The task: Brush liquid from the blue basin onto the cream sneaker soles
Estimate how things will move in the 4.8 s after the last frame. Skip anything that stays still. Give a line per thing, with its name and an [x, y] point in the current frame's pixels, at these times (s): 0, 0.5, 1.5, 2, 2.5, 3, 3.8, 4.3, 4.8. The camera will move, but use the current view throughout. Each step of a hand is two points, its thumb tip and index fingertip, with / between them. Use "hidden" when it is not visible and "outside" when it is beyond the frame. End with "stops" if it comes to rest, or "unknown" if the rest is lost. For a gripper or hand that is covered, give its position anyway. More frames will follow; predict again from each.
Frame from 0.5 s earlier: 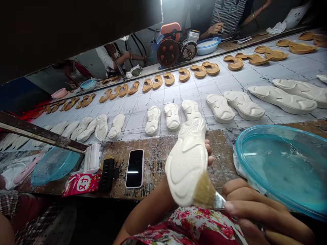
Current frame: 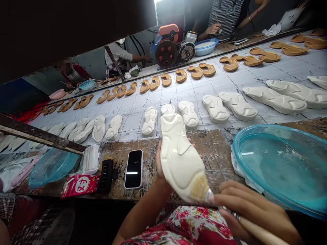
wooden-handled brush: [238, 218] [265, 180] [285, 203] outside outside outside outside outside outside
cream sneaker sole: [182, 160] [201, 163] [133, 122] stops
cream sneaker sole: [168, 110] [168, 110] [168, 110] [174, 118] [234, 149] [276, 162] [289, 156] [253, 155] [297, 148]
left hand: [161, 140]/[190, 134] [190, 145]/[212, 146] [151, 119]/[152, 120] [174, 115]/[174, 115] [226, 152]/[232, 158] [264, 174]/[268, 190] [263, 156]/[291, 167] [238, 151]/[259, 152] [273, 146]/[298, 151]
right hand: [223, 203]/[214, 199] [227, 166]/[222, 163] [252, 188]/[247, 183] [303, 165]/[310, 168] unknown

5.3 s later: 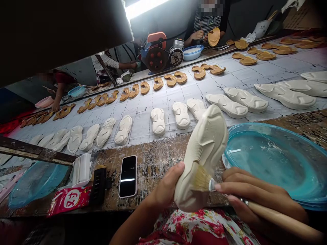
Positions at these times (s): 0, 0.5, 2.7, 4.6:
wooden-handled brush: [250, 206] [253, 219] outside outside
cream sneaker sole: [202, 157] [202, 146] hidden [267, 153]
left hand: [185, 161]/[205, 165] [194, 160]/[204, 160] unknown
right hand: [229, 194]/[221, 195] [230, 206]/[222, 206] outside outside

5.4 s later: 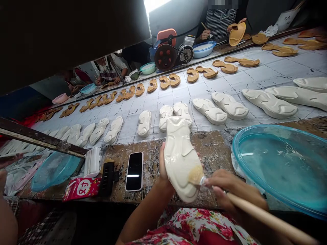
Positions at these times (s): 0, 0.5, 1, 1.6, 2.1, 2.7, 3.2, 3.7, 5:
wooden-handled brush: [243, 205] [266, 206] outside outside outside outside outside outside outside
cream sneaker sole: [182, 159] [139, 126] [130, 120] stops
cream sneaker sole: [165, 116] [165, 116] [167, 117] [200, 149] [234, 164] [240, 172] [219, 156] [253, 151] [253, 157]
left hand: [164, 142]/[190, 141] [140, 127]/[147, 123] [167, 116]/[166, 116] [197, 150]/[207, 150] [236, 178]/[248, 189] [223, 171]/[243, 167] [217, 149]/[233, 147] [254, 145]/[286, 159] [246, 142]/[282, 146]
right hand: [215, 186]/[208, 186] [232, 190]/[227, 190] [309, 166]/[300, 171] [311, 168]/[306, 179] outside outside unknown

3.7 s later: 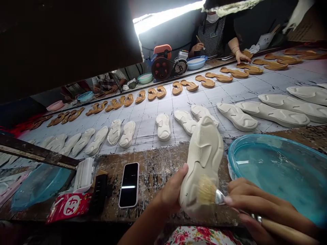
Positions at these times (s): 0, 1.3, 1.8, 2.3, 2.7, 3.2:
wooden-handled brush: [255, 218] [307, 233] [325, 171] outside outside outside
cream sneaker sole: [202, 167] [211, 171] [216, 184] [224, 176] [252, 179] [267, 148]
left hand: [188, 163]/[214, 177] [190, 159]/[217, 163] [190, 160]/[216, 165] [208, 156]/[239, 164] [233, 170]/[261, 190] [258, 170]/[268, 160]
right hand: [236, 210]/[229, 205] [285, 221]/[277, 217] [287, 175]/[298, 183] [318, 173]/[307, 172] outside outside/[319, 202]

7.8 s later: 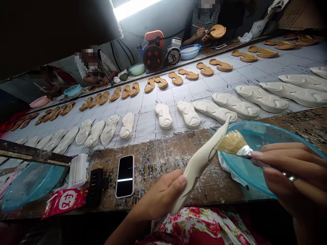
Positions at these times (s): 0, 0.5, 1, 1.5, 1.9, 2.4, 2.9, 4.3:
wooden-handled brush: [276, 169] [288, 181] [291, 175] [300, 171] [304, 189] [316, 191] [314, 207] outside
cream sneaker sole: [200, 163] [208, 178] [194, 155] [206, 151] [230, 148] [228, 140] [217, 147] [239, 159]
left hand: [164, 167]/[186, 171] [180, 177]/[196, 182] [180, 151]/[201, 153] [193, 149]/[211, 151] [218, 153]/[235, 164] [224, 152]/[235, 152] [202, 142]/[227, 143] [236, 162]/[253, 155]
right hand: [259, 172]/[256, 156] [272, 178]/[261, 172] [260, 167]/[257, 170] [275, 169]/[267, 168] [269, 181]/[265, 178] [289, 189]/[280, 182] [282, 199]/[274, 194] outside

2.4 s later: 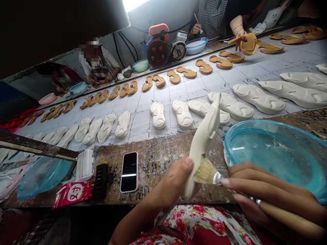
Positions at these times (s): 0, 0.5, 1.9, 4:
wooden-handled brush: [255, 201] [258, 215] [296, 184] [285, 150]
cream sneaker sole: [203, 144] [196, 150] [209, 164] [202, 158]
left hand: [191, 158]/[206, 157] [178, 146]/[202, 147] [198, 168]/[218, 162] [189, 144]/[205, 139]
right hand: [237, 197]/[227, 190] [235, 205]/[225, 200] [281, 182]/[272, 170] [272, 143]/[265, 134]

